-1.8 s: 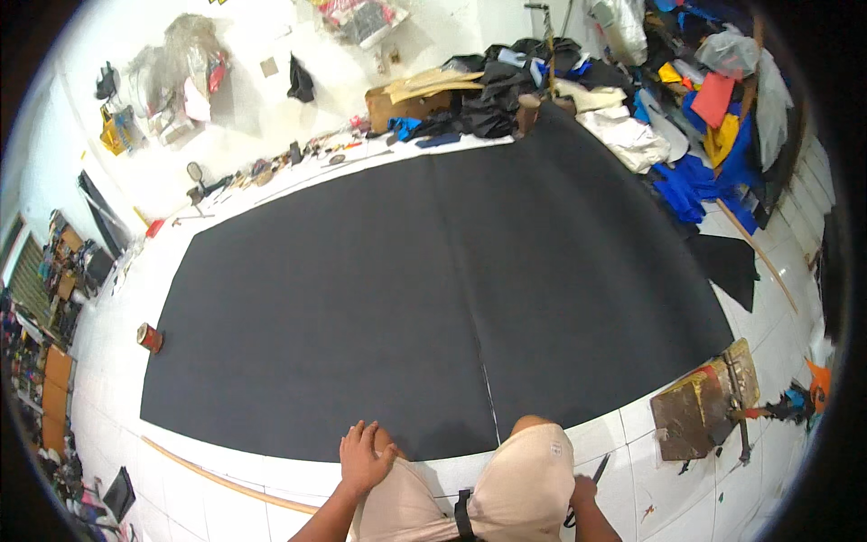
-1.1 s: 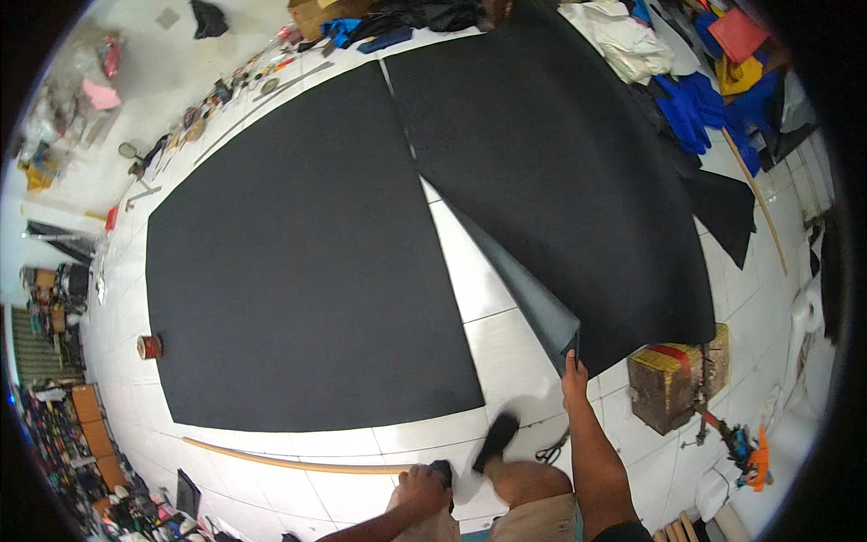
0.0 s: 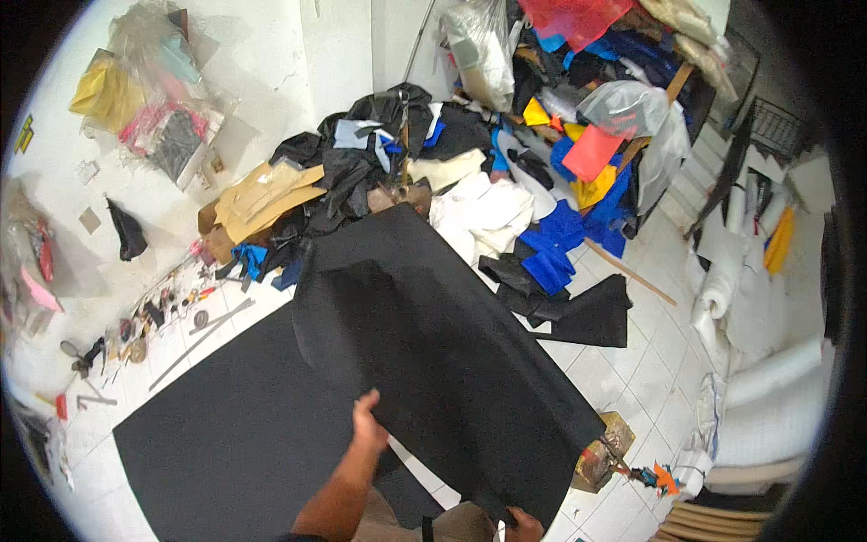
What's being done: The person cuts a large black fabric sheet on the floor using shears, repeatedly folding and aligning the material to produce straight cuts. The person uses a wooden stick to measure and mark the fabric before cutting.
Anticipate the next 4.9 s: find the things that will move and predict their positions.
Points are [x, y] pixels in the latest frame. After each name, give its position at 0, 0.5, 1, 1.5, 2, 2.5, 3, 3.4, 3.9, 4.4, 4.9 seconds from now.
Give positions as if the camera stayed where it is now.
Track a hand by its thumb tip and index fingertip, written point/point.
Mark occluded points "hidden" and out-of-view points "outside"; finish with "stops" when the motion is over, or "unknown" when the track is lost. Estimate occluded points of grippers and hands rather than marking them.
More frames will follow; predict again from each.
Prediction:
black fabric sheet on a roll: [433, 352] [327, 429] [198, 489] [116, 486] [93, 520] hidden hidden hidden outside [145, 536] [181, 526]
left hand: [379, 395]/[387, 390] [272, 385]/[275, 380] [180, 453]/[183, 452] [139, 488]/[145, 491] [104, 487]/[108, 487] [77, 483]/[79, 485] unknown
right hand: [504, 518]/[504, 509] outside outside outside outside unknown

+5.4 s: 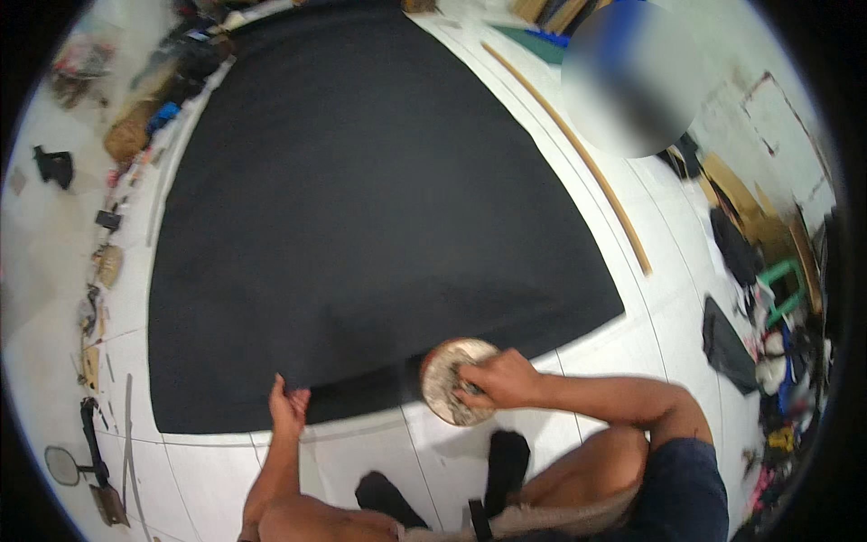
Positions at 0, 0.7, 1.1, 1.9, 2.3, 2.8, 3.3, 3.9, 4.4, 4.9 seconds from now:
black fabric sheet on a roll: [366, 190] [403, 199] [434, 198] [435, 209] [394, 261] [373, 262] [333, 252] [356, 238] [315, 160] [315, 160]
red concrete-filled can: [458, 381] [452, 441] [453, 446] [453, 446] [453, 446] [453, 446] [457, 442] [447, 359] [444, 345] [425, 340]
left hand: [277, 375]/[289, 379] [283, 397]/[288, 408] [284, 410]/[287, 418] [277, 419]/[282, 422] [237, 426]/[248, 430] [249, 429]/[256, 440] [257, 421]/[257, 431] [252, 426]/[256, 436] [350, 435]/[348, 428] [284, 480]/[290, 470]
right hand: [460, 394]/[469, 377] [460, 463]/[456, 438] [602, 321]/[604, 328] [616, 303]/[621, 309] [619, 303]/[624, 306] [625, 297]/[631, 299] [468, 462]/[471, 441] [449, 368]/[459, 355] [460, 373]/[449, 333] [724, 478]/[724, 481]

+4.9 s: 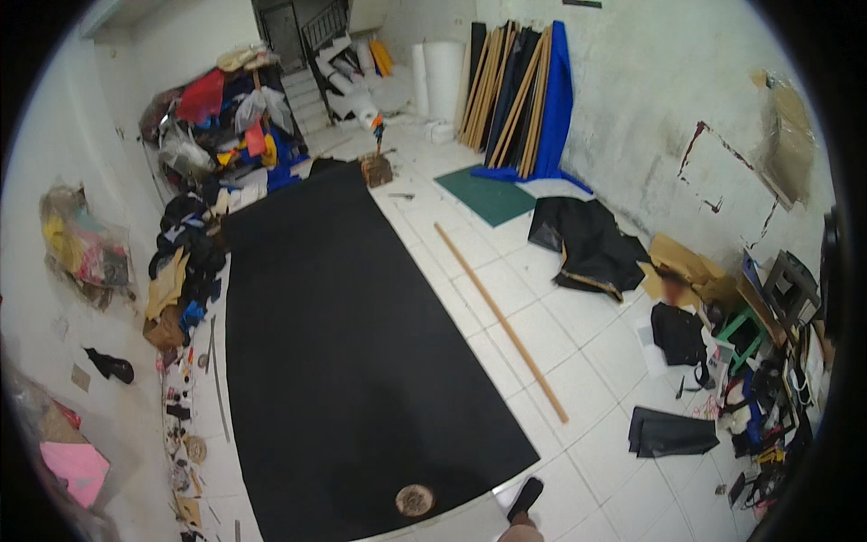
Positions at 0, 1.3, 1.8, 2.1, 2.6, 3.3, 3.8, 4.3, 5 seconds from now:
black fabric sheet on a roll: [345, 346] [345, 346] [345, 346] [345, 346] [345, 346] [345, 346] [345, 346] [367, 253] [366, 259]
left hand: outside [472, 234]/[468, 244] [461, 268]/[460, 281] [402, 184]/[402, 192] [427, 162]/[427, 166] [440, 204]/[440, 208] [428, 268]/[435, 278] [425, 275]/[428, 278] [427, 278]/[430, 277]
right hand: outside [613, 282]/[616, 289] [489, 148]/[490, 149] [442, 172]/[440, 176] [424, 146]/[424, 148] [404, 190]/[405, 192] [392, 219]/[388, 223] stops

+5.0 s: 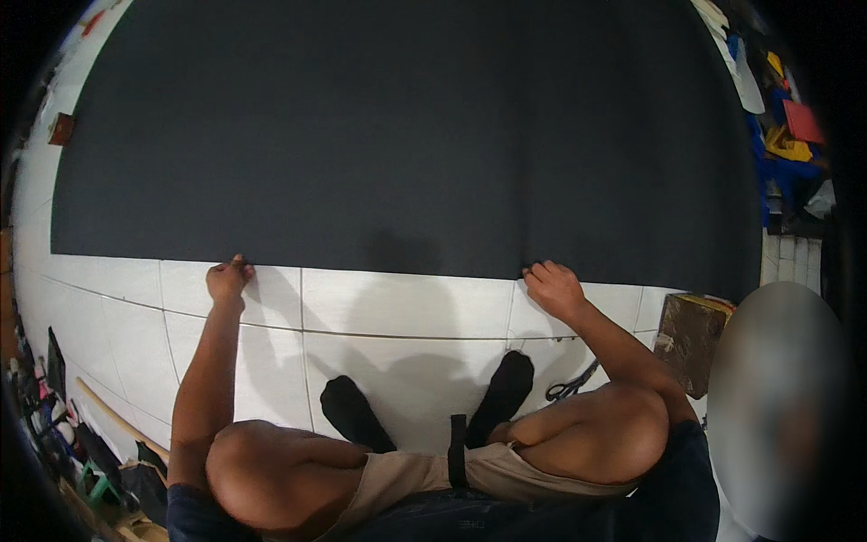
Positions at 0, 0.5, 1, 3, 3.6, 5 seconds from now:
black fabric sheet on a roll: [406, 115] [297, 108] [307, 72] [304, 51] stops
long wooden stick: [129, 430] [129, 430] [169, 465] [158, 53] [497, 31] [142, 325]
left hand: [237, 257]/[235, 265] [239, 336]/[227, 335] [294, 479]/[296, 488] unknown
right hand: [532, 285]/[524, 270] [517, 277]/[514, 269] [522, 283]/[515, 268] [287, 125]/[296, 103] [534, 222]/[550, 203] [314, 355]/[292, 327]

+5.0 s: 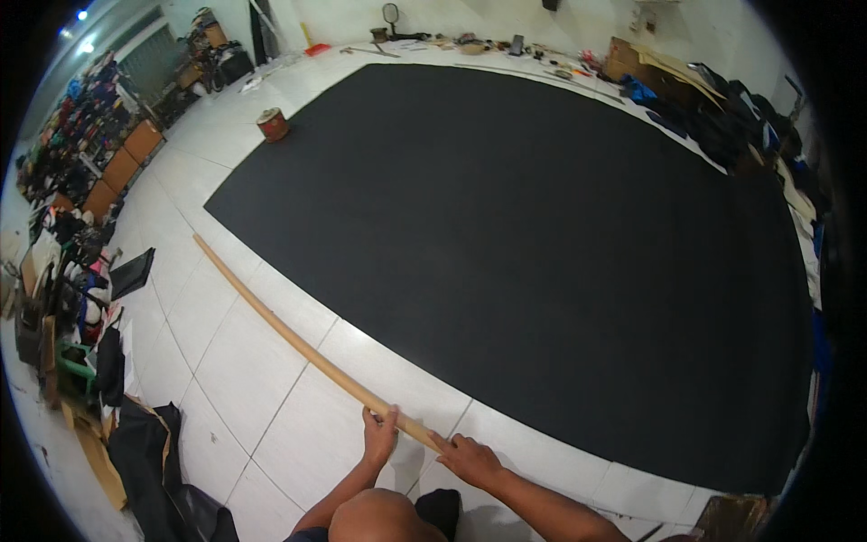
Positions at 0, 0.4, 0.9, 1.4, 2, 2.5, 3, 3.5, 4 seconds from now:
black fabric sheet on a roll: [528, 237] [528, 237] [528, 237] [528, 237] [528, 237] [528, 237] [633, 335] stops
long wooden stick: [309, 352] [315, 378] [305, 374] stops
black-handled shears: [650, 534] [650, 534] [650, 534] [650, 534] [631, 530] [615, 526] [598, 502] [607, 486] [609, 485]
left hand: [387, 409]/[371, 402] [332, 383]/[302, 368] [468, 372]/[449, 340] [488, 386]/[475, 355] [586, 460]/[600, 447] [585, 460]/[594, 453] [594, 459]/[600, 452] stops
right hand: [439, 461]/[432, 433] [627, 420]/[624, 403] [583, 454]/[596, 428] [589, 472]/[604, 452] outside outside [562, 519]/[552, 524] [567, 513]/[555, 520] [564, 511]/[558, 518]

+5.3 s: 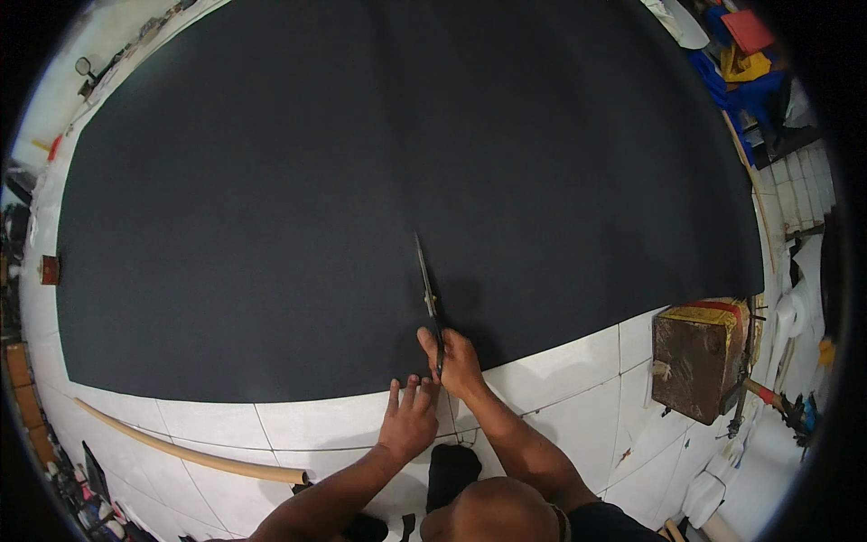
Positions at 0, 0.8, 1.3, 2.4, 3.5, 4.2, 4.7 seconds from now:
black-handled shears: [431, 304] [411, 173] [401, 104] [389, 77] [379, 17] outside outside
left hand: [429, 417]/[433, 385] [431, 422]/[435, 387] [433, 422]/[438, 388] [386, 200]/[354, 173] [358, 109]/[339, 102] [356, 46]/[335, 36] [359, 55]/[337, 45]
right hand: [421, 331]/[434, 352] [396, 203]/[413, 230] [381, 126]/[400, 153] [385, 143]/[397, 163] [371, 53]/[382, 74] [366, 28]/[377, 43] [363, 4]/[374, 17]

